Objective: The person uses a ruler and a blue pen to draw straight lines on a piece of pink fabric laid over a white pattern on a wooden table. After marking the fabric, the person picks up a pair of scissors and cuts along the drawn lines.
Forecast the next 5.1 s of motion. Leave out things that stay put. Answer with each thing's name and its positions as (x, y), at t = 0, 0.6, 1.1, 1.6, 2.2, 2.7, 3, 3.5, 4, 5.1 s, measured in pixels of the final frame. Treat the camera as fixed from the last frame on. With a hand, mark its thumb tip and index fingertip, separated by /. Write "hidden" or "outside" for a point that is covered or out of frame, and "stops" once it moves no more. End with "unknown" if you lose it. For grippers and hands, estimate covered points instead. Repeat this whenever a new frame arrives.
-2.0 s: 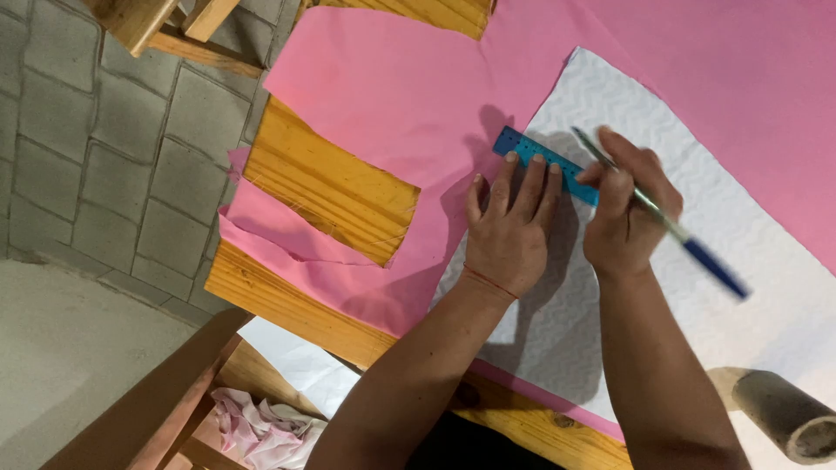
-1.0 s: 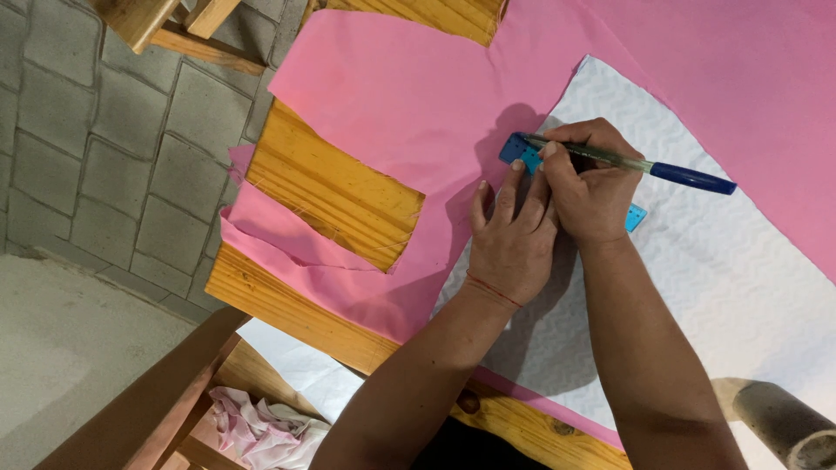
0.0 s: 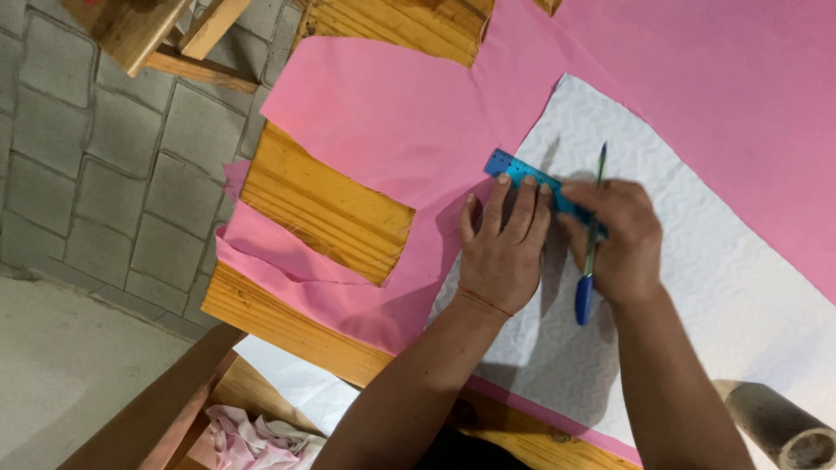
blue plastic ruler: (551, 193) (595, 120) (598, 120) (600, 114) (600, 113) (606, 113) stops
blue ballpoint pen: (593, 232) (631, 164) (629, 165) (635, 159) (634, 160) (661, 150) (703, 113) (667, 103) (665, 102) (644, 186)
left hand: (533, 221)/(547, 189) (533, 217)/(547, 187) (589, 153)/(600, 120) (577, 150)/(592, 116) (573, 155)/(590, 115) (576, 161)/(590, 114) (574, 153)/(592, 108) (573, 155)/(591, 116) (574, 153)/(591, 116) (587, 154)/(596, 113)
right hand: (561, 209)/(567, 188) (601, 138)/(620, 119) (610, 131)/(617, 118) (611, 127)/(622, 111) (616, 128)/(626, 111) (652, 117)/(650, 92) (633, 71)/(620, 54) (596, 77)/(593, 69) (594, 76)/(592, 68) (624, 174)/(628, 149)

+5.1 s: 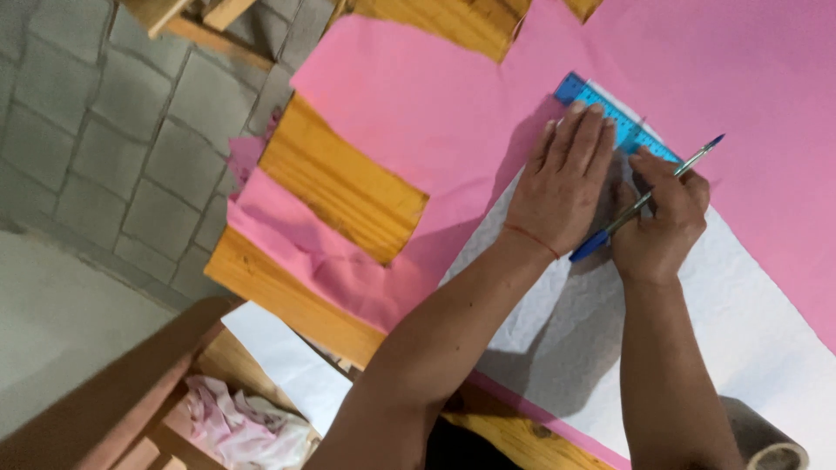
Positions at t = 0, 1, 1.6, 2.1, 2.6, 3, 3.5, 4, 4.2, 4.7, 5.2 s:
blue plastic ruler: (622, 127) (477, 262) (437, 289) (429, 288) stops
blue ballpoint pen: (647, 197) (523, 271) (471, 298) (478, 298) stops
left hand: (597, 160)/(610, 122) (428, 373)/(433, 343) (449, 377)/(435, 343) (449, 382)/(431, 345) (458, 378)/(440, 345) stops
right hand: (629, 184)/(636, 160) (507, 259)/(489, 258) (455, 287)/(445, 290) (450, 283)/(446, 287) (452, 279)/(454, 281) stops

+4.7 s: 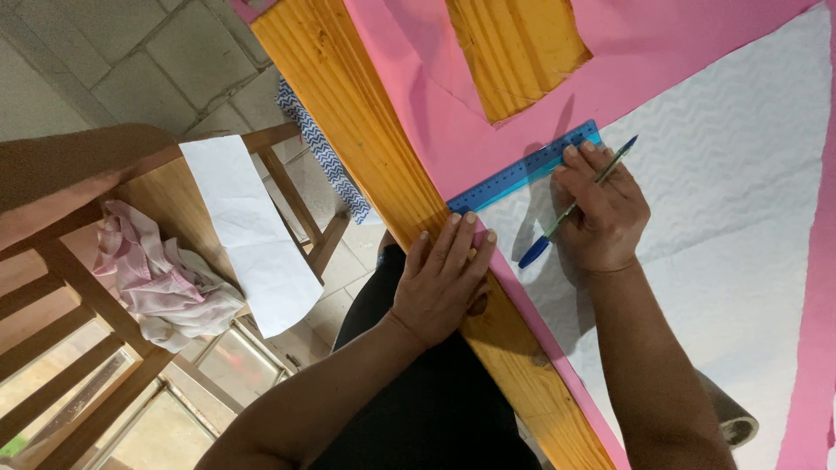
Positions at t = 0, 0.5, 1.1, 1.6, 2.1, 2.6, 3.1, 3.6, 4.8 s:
blue ballpoint pen: (579, 201) (578, 201) (578, 200) (578, 200) (582, 197) (580, 198) (588, 217) (543, 206) (576, 175)
right hand: (556, 170)/(557, 174) (557, 170)/(557, 173) (556, 170)/(556, 174) (557, 171)/(555, 173) (559, 169)/(559, 171) (557, 167)/(558, 174) (531, 191)/(514, 167) (472, 200)/(485, 189) (514, 177)/(510, 174)

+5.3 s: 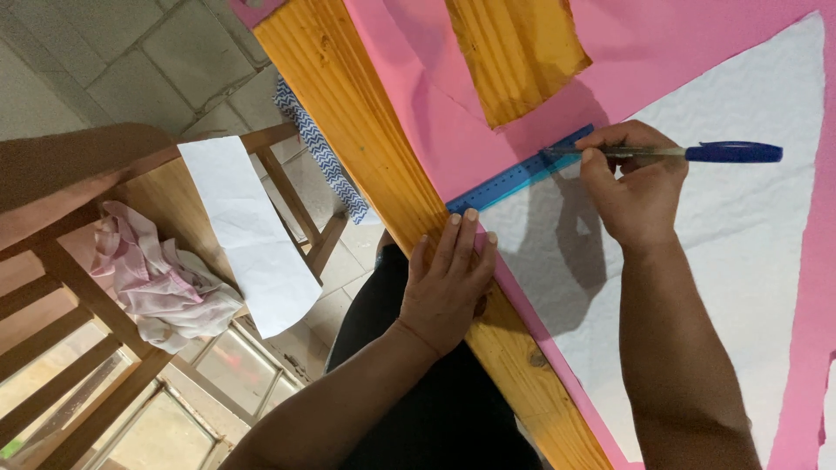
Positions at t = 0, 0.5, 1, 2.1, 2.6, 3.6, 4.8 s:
blue plastic ruler: (524, 171) (521, 173) (607, 131) (643, 109) (644, 107) stops
blue ballpoint pen: (664, 153) (592, 196) (635, 162) (672, 140) (671, 139) (675, 136) (688, 141)
left hand: (482, 274)/(490, 239) (490, 276)/(494, 239) (491, 280)/(496, 239) (572, 202)/(576, 188) (568, 201)/(595, 168) stops
right hand: (593, 151)/(583, 147) (573, 176)/(572, 156) (594, 149)/(604, 136) (613, 132)/(641, 119) (612, 137)/(641, 119) (617, 132)/(645, 112) (609, 141)/(614, 133)

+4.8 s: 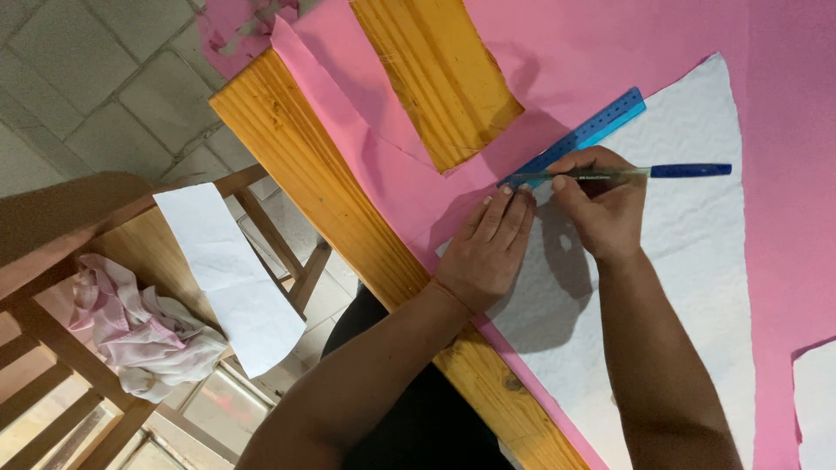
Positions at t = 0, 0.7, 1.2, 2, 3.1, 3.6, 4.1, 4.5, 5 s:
blue plastic ruler: (572, 142) (574, 141) (574, 140) (610, 122) (679, 73) stops
blue ballpoint pen: (622, 172) (622, 156) (748, 81) (636, 156) (711, 104) (713, 102) (711, 103) (713, 101) (729, 103)
left hand: (520, 235)/(537, 201) (525, 235)/(539, 197) (521, 227)/(536, 199) (528, 235)/(543, 202) (621, 174)/(648, 133) (621, 178)/(642, 135) stops
right hand: (552, 175)/(556, 167) (556, 163)/(552, 162) (664, 97)/(650, 93) (616, 137)/(617, 121) (663, 94)/(684, 74) (666, 91)/(687, 73) (665, 94)/(686, 73) (666, 91)/(687, 70) (707, 81)/(706, 60)

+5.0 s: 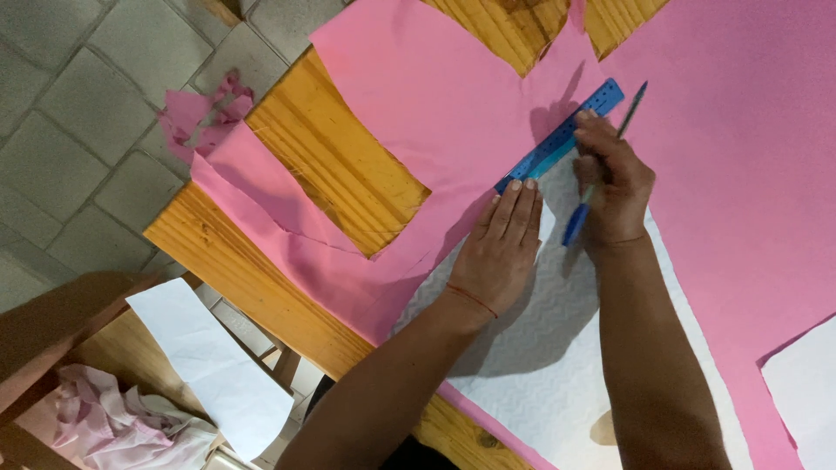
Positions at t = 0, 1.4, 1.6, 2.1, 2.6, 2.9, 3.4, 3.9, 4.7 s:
blue plastic ruler: (559, 138) (560, 139) (560, 139) (559, 139) (560, 139) (561, 139) (561, 138) (562, 138) (612, 109)
blue ballpoint pen: (605, 164) (644, 159) (661, 157) (631, 136) (682, 93) (727, 51) (738, 56) (625, 164) (642, 116)
left hand: (536, 234)/(542, 195) (538, 233)/(541, 196) (537, 231)/(542, 195) (539, 230)/(543, 193) (539, 233)/(543, 196) (538, 230)/(543, 197) (538, 231)/(541, 196) (536, 228)/(545, 193) (524, 238)/(535, 223)
right hand: (580, 149)/(577, 130) (618, 131)/(607, 112) (627, 132)/(611, 113) (574, 141)/(551, 146) (620, 102)/(593, 112) (660, 56)/(637, 73) (667, 60)/(643, 71) (631, 154)/(612, 151) (609, 129)/(634, 110)

